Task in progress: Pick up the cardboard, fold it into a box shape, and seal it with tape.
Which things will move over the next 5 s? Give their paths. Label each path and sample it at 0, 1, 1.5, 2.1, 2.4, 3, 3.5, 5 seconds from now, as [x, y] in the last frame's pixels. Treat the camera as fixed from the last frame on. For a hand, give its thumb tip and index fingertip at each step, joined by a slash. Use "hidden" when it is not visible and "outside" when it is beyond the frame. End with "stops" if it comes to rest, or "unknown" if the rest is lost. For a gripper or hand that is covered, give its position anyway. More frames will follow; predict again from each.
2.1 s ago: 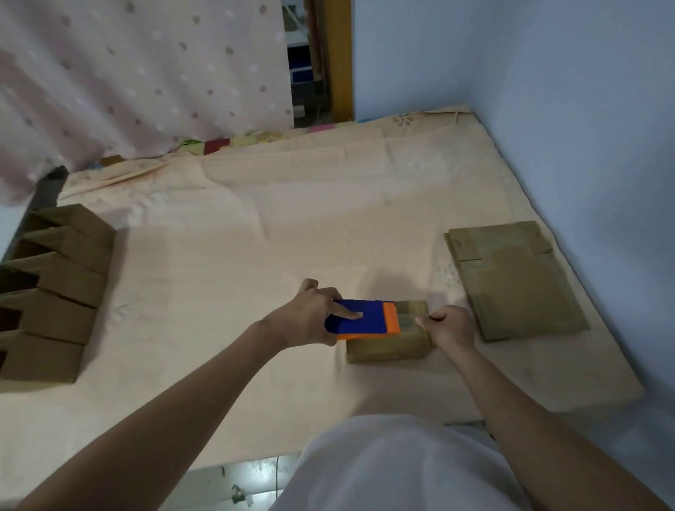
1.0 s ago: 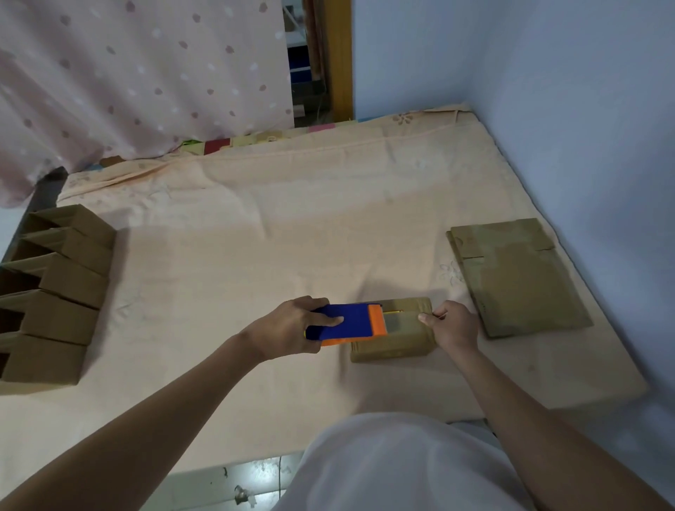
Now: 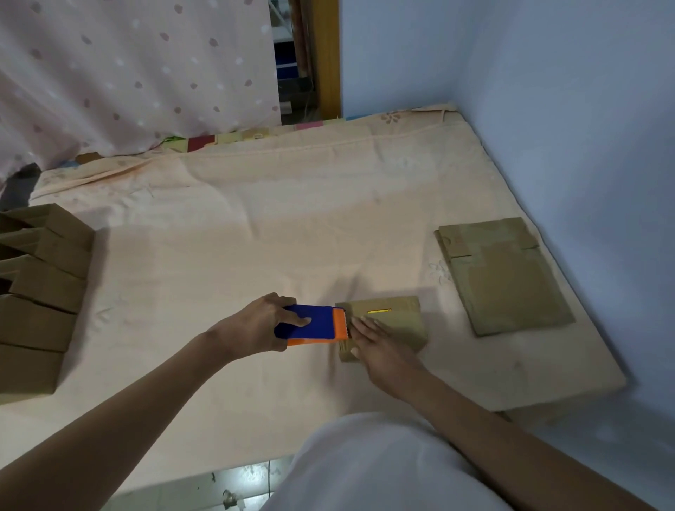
blue and orange tape dispenser: [311, 325] [315, 326] [313, 312] [323, 312] [319, 312] [316, 311] [312, 314] [292, 281]
small brown cardboard box: [382, 327] [383, 327] [379, 310] [388, 309] [390, 304] [385, 306] stops
left hand: [285, 338]/[306, 316] [286, 344]/[308, 321] [285, 328]/[307, 306] [295, 330]/[315, 306] [293, 328]/[313, 305] [289, 330]/[309, 306] [281, 332]/[302, 308] [287, 306]/[292, 291]
right hand: [357, 345]/[351, 323] [388, 349]/[404, 317] [385, 327]/[374, 273] [397, 321]/[411, 298] [356, 339]/[367, 311] [354, 325]/[369, 277] [358, 328]/[374, 288] [360, 333]/[372, 290]

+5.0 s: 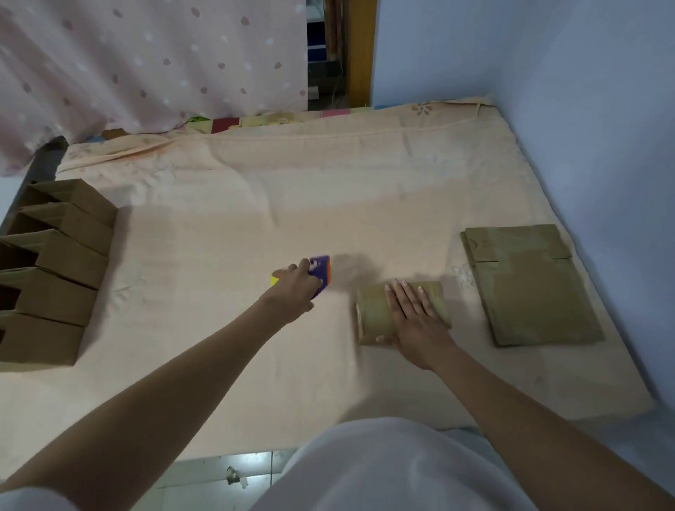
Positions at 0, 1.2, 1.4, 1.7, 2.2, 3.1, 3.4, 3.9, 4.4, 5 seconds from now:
blue and orange tape dispenser: [310, 275] [298, 310] [298, 310] [298, 310] [298, 310] [298, 310] [298, 310] [298, 310] [302, 299] [319, 293]
small brown cardboard box: [401, 312] [403, 310] [405, 310] [406, 310] [408, 311] [407, 282] stops
left hand: [305, 301]/[310, 286] [359, 315]/[366, 323] [368, 311]/[368, 324] [386, 299]/[367, 323] [371, 298]/[362, 319] [372, 269]/[381, 266] [370, 264]/[381, 259] [369, 276]/[380, 274] [312, 315]/[308, 319] [300, 313]/[307, 309]
right hand: [378, 335]/[392, 291] [378, 329]/[391, 284] [406, 301]/[447, 274] [412, 299]/[434, 296] [441, 296]/[439, 301] [440, 245]/[422, 267] [442, 258]/[423, 270] [405, 283]/[415, 280] [408, 284]/[423, 285] [408, 284]/[421, 294]

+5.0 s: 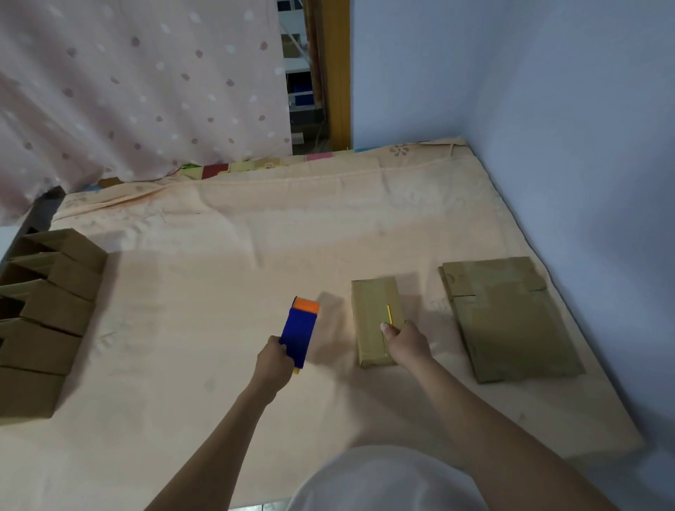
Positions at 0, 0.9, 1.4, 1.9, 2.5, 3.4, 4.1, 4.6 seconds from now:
blue and orange tape dispenser: [298, 333] [305, 342] [311, 321] [328, 327] [341, 348] [349, 355] [336, 359] [335, 357]
left hand: [279, 355]/[285, 350] [300, 363]/[299, 348] [300, 351]/[305, 314] [305, 356]/[319, 321] [317, 370]/[332, 343] [328, 380]/[339, 348] [316, 383]/[331, 352] [308, 380]/[327, 349]
right hand: [384, 322]/[398, 331] [388, 316]/[399, 322] [384, 293]/[385, 303] [368, 319]/[364, 318] [392, 344]/[384, 343] [385, 346]/[384, 348] [412, 351]/[409, 353] [416, 342]/[418, 344]

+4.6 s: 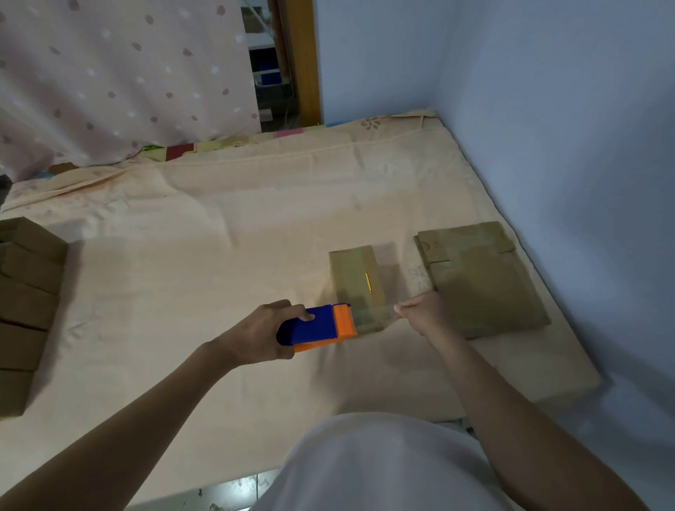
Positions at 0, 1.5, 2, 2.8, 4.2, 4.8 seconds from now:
left hand: [291, 349]/[308, 318] [302, 341]/[309, 312] [300, 346]/[310, 318] [301, 348]/[310, 321] [302, 334]/[307, 320] [300, 333]/[305, 320]
right hand: [395, 306]/[398, 308] [393, 304]/[395, 308] [393, 304]/[393, 308] [392, 309]/[394, 310] [369, 311]/[390, 318] [365, 313]/[388, 316]

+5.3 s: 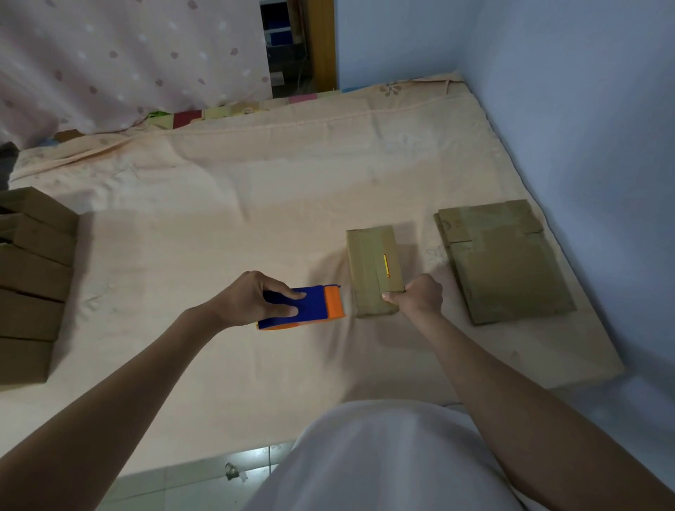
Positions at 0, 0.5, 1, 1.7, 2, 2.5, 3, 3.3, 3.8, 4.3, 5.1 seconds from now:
blue and orange tape dispenser: [302, 307] [305, 309] [299, 313] [298, 310] [300, 308] [292, 298] [286, 299] [291, 318] [298, 320] stops
left hand: [294, 312]/[301, 300] [303, 307]/[310, 302] [295, 311]/[300, 302] [292, 308]/[300, 302] [302, 301]/[308, 299] [298, 288]/[291, 291] [283, 338]/[298, 311] [300, 339]/[311, 329] [354, 305]/[348, 297] [347, 313]/[345, 304] [349, 307]/[347, 295]

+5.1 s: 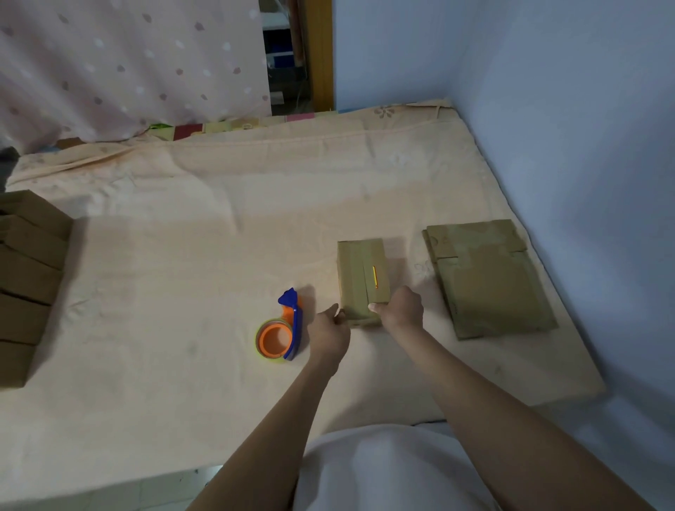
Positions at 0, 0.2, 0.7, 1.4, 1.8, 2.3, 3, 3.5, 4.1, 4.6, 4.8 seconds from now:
left hand: [335, 317]/[335, 305] [334, 320]/[347, 292] [341, 322]/[351, 298] [362, 313]/[350, 294] [348, 328]/[346, 308] [350, 334]/[345, 316] [359, 242]/[359, 226] [352, 229]/[348, 252] [328, 253]/[326, 252] [351, 233]/[361, 252] [331, 256]/[342, 268]
right hand: [371, 304]/[387, 304] [397, 311]/[388, 280] [392, 317]/[386, 288] [378, 311]/[384, 288] [396, 320]/[384, 289] [386, 316]/[388, 287] [377, 336]/[369, 336] [398, 293]/[401, 299] [416, 297]/[414, 300] [403, 274]/[389, 280] [393, 259]/[377, 274]

